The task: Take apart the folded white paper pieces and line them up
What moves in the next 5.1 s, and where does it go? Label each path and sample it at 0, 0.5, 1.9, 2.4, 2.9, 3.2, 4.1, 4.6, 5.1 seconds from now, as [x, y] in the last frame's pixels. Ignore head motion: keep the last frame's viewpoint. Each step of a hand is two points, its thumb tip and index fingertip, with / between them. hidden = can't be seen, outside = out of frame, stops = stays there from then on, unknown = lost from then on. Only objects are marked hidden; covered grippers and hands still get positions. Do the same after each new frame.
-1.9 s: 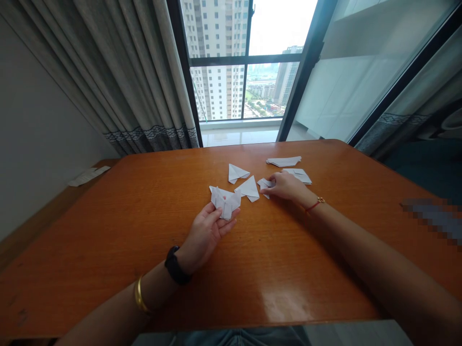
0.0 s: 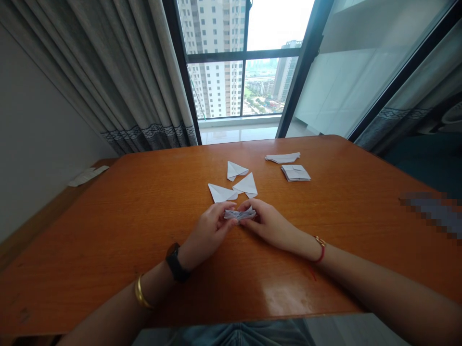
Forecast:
stack of folded white paper boats: [240, 214] [239, 214] [240, 210] [309, 193] [309, 196] [309, 192] stops
folded white paper heart: [220, 194] [220, 194] [220, 194] [220, 194] [220, 194] [220, 194] [220, 196] [223, 210] [219, 218]
folded white paper heart: [247, 185] [247, 185] [247, 185] [247, 185] [247, 185] [247, 185] [248, 194] [248, 170] [231, 171]
left hand: [237, 221]/[238, 208] [242, 224]/[239, 206] [240, 222]/[240, 216] [241, 226]/[239, 212] [243, 228]/[241, 216] [243, 228]/[241, 217] [208, 206]/[220, 197] [217, 208]/[222, 200] [218, 213]/[214, 213]
right hand: [241, 221]/[240, 215] [243, 211]/[245, 212] [241, 213]/[242, 214] [310, 196]/[315, 197] [306, 200]/[311, 199] [307, 182]/[315, 184] [256, 194]/[245, 188] [250, 169]/[255, 172] [235, 173]/[238, 169]

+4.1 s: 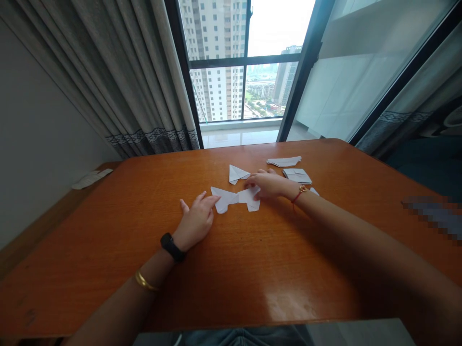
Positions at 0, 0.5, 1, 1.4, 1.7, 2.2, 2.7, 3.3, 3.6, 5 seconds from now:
folded white paper heart: [223, 199] [226, 213] [222, 221] [205, 199] [215, 203] [227, 199] hidden hidden hidden hidden
folded white paper heart: [250, 197] [251, 173] [234, 174] [246, 176] [247, 197] [239, 214] [221, 207] [228, 208] hidden hidden
folded white paper heart: [237, 174] [237, 174] [243, 180] [242, 192] [259, 228] [259, 228] [256, 231] [243, 224] [239, 216] [238, 214]
left hand: [211, 209]/[222, 200] [219, 211]/[225, 203] [220, 216]/[217, 216] [213, 199]/[208, 191] [219, 202]/[218, 196] [231, 205]/[238, 200] [225, 208]/[221, 195] [237, 214]/[239, 204] [245, 223]/[238, 205] [239, 226]/[238, 229]
right hand: [258, 197]/[248, 191] [252, 173]/[257, 175] [237, 177]/[240, 172] [249, 177]/[251, 175] [254, 196]/[259, 198] [236, 213]/[241, 210] [262, 236]/[267, 219] [245, 214]/[250, 203] [247, 208]/[253, 194] [239, 224]/[243, 222]

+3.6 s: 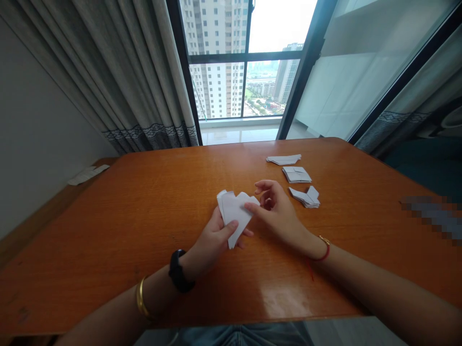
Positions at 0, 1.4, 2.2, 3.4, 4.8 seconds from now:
folded white paper heart: [238, 213] [236, 211] [247, 187] [279, 145] [279, 145]
left hand: [243, 221]/[237, 202] [237, 224]/[236, 227] [236, 217]/[234, 213] [242, 227]/[238, 231] [243, 246]/[243, 239]
right hand: [246, 206]/[252, 192] [238, 221]/[242, 220] [253, 180]/[260, 180] [259, 173]/[261, 172] [241, 256]/[241, 254]

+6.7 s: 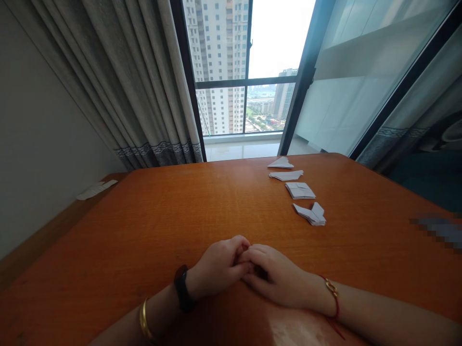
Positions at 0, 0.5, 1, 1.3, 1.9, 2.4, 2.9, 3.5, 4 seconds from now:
left hand: [248, 266]/[252, 256] [248, 265]/[250, 260] [251, 266]/[252, 256] [250, 266]/[247, 264] [252, 267]/[253, 264] [251, 263]/[253, 254] stops
right hand: [249, 279]/[243, 274] [249, 278]/[241, 272] [249, 277]/[244, 274] [249, 278]/[241, 273] [250, 276]/[239, 268] [250, 273]/[239, 263] [250, 271]/[238, 261] stops

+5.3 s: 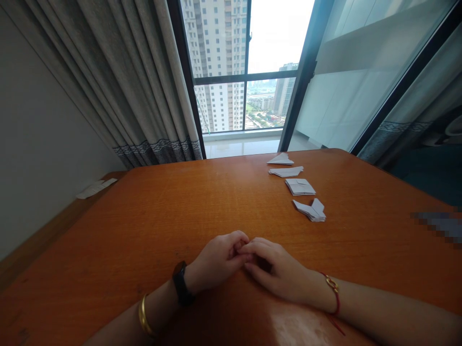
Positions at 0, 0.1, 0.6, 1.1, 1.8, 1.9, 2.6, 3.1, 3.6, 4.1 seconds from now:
left hand: [249, 258]/[252, 250] [249, 259]/[256, 240] [251, 262]/[257, 247] [253, 267]/[255, 254] [255, 271]/[263, 250] [255, 271]/[264, 251] [254, 271]/[262, 248] [255, 271]/[251, 260] [254, 270]/[254, 257] [254, 269]/[251, 260]
right hand: [250, 266]/[238, 257] [250, 268]/[238, 257] [252, 272]/[239, 263] [253, 276]/[243, 269] stops

